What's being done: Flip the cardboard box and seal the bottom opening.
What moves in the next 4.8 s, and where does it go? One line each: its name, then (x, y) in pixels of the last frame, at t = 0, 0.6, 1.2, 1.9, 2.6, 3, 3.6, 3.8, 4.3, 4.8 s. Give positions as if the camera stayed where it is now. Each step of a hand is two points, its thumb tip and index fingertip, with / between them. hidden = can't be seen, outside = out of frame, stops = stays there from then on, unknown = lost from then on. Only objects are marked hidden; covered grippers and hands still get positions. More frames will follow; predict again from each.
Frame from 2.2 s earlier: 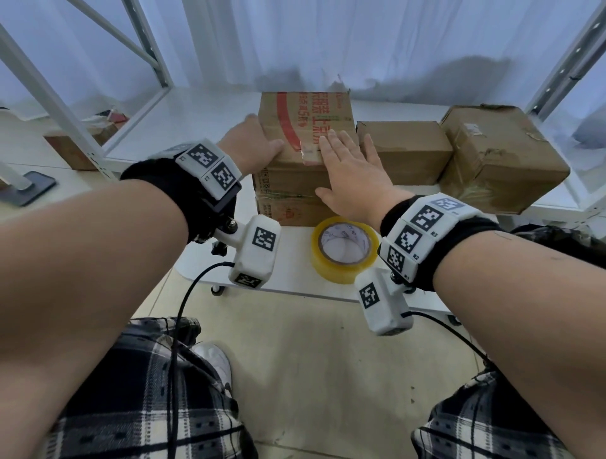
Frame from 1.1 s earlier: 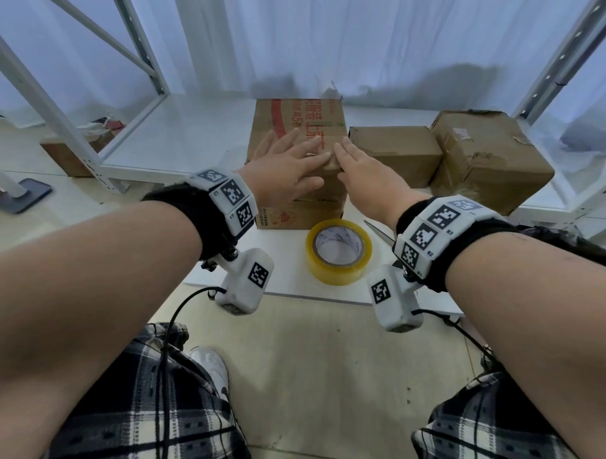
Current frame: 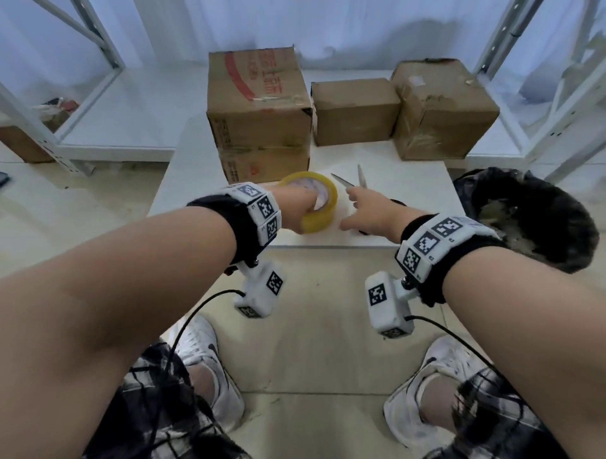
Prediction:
yellow tape roll: (309, 201) (327, 167) (324, 153) (322, 155) (319, 144) (317, 139) (319, 144) (320, 143) (319, 129) (317, 126)
left hand: (307, 226)/(300, 213) (337, 166)/(327, 164) (338, 140)/(328, 145) (337, 138)/(331, 144) (337, 126)/(329, 128) (334, 125)/(326, 126) (335, 129)/(328, 131) (338, 126)/(331, 127) (338, 111)/(329, 114) (339, 108)/(328, 110)
right hand: (339, 225)/(347, 195) (334, 171)/(347, 133) (333, 147)/(342, 121) (322, 156)/(334, 112) (320, 145)/(333, 106) (318, 142)/(334, 101) (320, 146)/(334, 111) (320, 143)/(334, 102) (317, 131)/(337, 87) (317, 127)/(336, 78)

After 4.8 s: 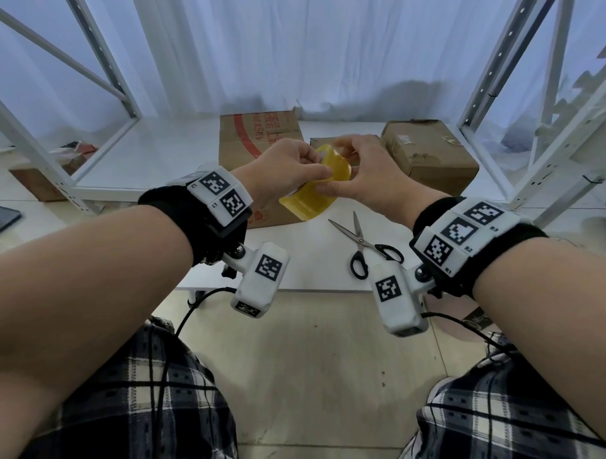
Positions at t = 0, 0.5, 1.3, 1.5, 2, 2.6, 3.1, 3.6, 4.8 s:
yellow tape roll: (314, 184) (314, 179) (319, 189) (318, 189) (316, 185) (316, 178) (312, 177) (295, 193) (298, 231)
left hand: (333, 172)/(324, 172) (332, 168)/(323, 167) (330, 177)/(327, 179) (330, 175)/(325, 179) (329, 162)/(326, 171) (326, 141)/(324, 149) (326, 144)/(322, 149) (326, 183)/(324, 153) (332, 209)/(342, 184)
right hand: (314, 187)/(331, 145) (313, 182)/(329, 142) (336, 151)/(339, 156) (342, 147)/(342, 155) (338, 149)/(336, 147) (351, 141)/(349, 152) (339, 146)/(347, 154) (348, 141)/(352, 142) (365, 215)/(373, 219)

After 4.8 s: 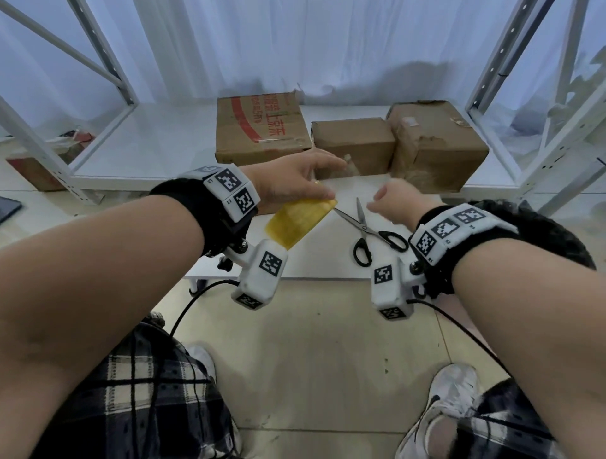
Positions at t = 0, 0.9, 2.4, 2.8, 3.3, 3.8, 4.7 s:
yellow tape roll: (299, 218) (293, 182) (272, 194) (270, 194) (274, 225) (285, 228) (299, 232)
black-handled scissors: (366, 232) (392, 158) (354, 175) (361, 179) (380, 227) (362, 226) (362, 226)
strip of clear tape: hidden hidden hidden (308, 137) (322, 171) (330, 176) (348, 173)
left hand: (334, 193)/(345, 168) (321, 147)/(321, 114) (308, 168)/(314, 129) (306, 172)/(303, 119) (310, 203)/(323, 160) (320, 213)/(335, 172) (328, 230)/(339, 172)
right hand: (369, 200)/(377, 205) (370, 176)/(379, 169) (346, 199)/(354, 190) (352, 203)/(363, 189) (368, 243)/(387, 240) (331, 173)/(332, 175) (353, 172)/(358, 180)

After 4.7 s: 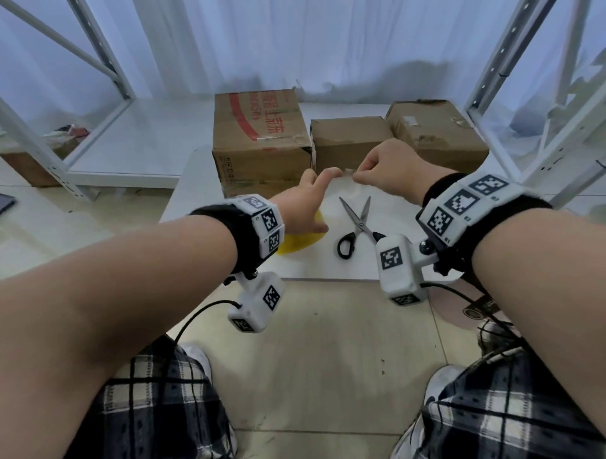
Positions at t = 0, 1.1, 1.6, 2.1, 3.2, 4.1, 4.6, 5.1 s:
strip of clear tape: (347, 173) (272, 117) (250, 123) (255, 140) (262, 132) (257, 143) stops
left hand: (326, 230)/(338, 172) (247, 122)/(253, 123) (236, 108)/(245, 129) (250, 130)/(245, 149) (253, 129)/(245, 132) (256, 134)/(246, 144) (252, 135)/(240, 141) (251, 137)/(226, 128)
right hand: (353, 173)/(358, 180) (291, 100)/(291, 105) (255, 120)/(260, 128) (250, 127)/(258, 135) (265, 123)/(278, 113) (249, 137)/(265, 140) (253, 135)/(275, 138) (260, 136)/(272, 136)

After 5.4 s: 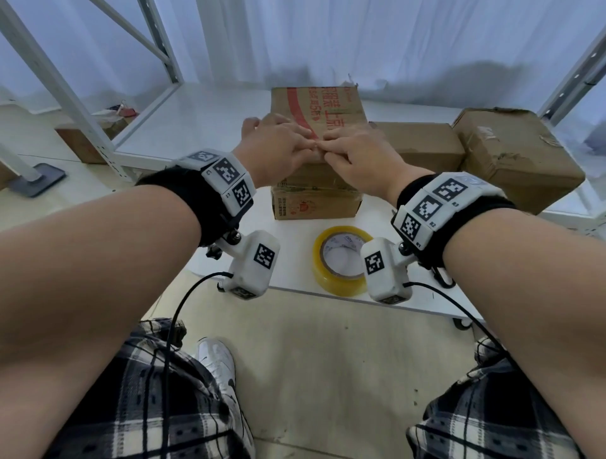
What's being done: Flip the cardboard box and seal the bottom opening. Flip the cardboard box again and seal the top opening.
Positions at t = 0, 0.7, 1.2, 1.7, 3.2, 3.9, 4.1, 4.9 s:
cardboard box with red print: (317, 153) (316, 152) (316, 151) (318, 148) (357, 96) (325, 99) (323, 99) (307, 138)
left hand: (317, 147)/(321, 148) (315, 154)/(317, 142) (305, 153)/(306, 142) (290, 127)/(266, 125) (256, 22)/(292, 82) (277, 110)/(262, 81) (291, 85)/(259, 82) (260, 127)/(253, 103)
right hand: (324, 148)/(313, 147) (316, 151)/(315, 142) (326, 154)/(322, 143) (358, 131)/(356, 147) (438, 50)/(379, 101) (358, 127)/(375, 111) (366, 150)/(372, 106) (356, 175)/(360, 125)

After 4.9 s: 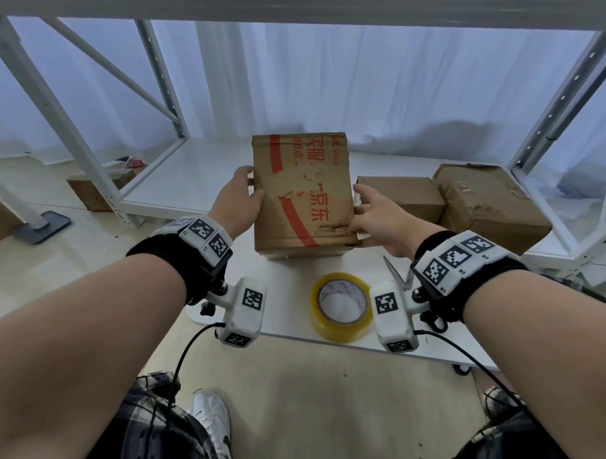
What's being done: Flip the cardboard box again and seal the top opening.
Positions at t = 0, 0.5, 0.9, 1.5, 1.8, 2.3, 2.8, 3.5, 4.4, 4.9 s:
left hand: (261, 188)/(255, 166) (316, 210)/(319, 197) (323, 206)/(317, 207) (318, 199)/(290, 177) (314, 204)/(266, 176) (313, 207)/(264, 178) (318, 211)/(277, 176) (311, 230)/(328, 220) (309, 234)/(327, 220) (328, 205)/(320, 214)
right hand: (347, 228)/(349, 184) (330, 218)/(326, 204) (327, 209)/(336, 220) (327, 199)/(338, 208) (329, 204)/(336, 207) (330, 212)/(339, 206) (333, 215)/(336, 205) (329, 218)/(332, 206) (331, 202)/(335, 205) (341, 202)/(336, 199)

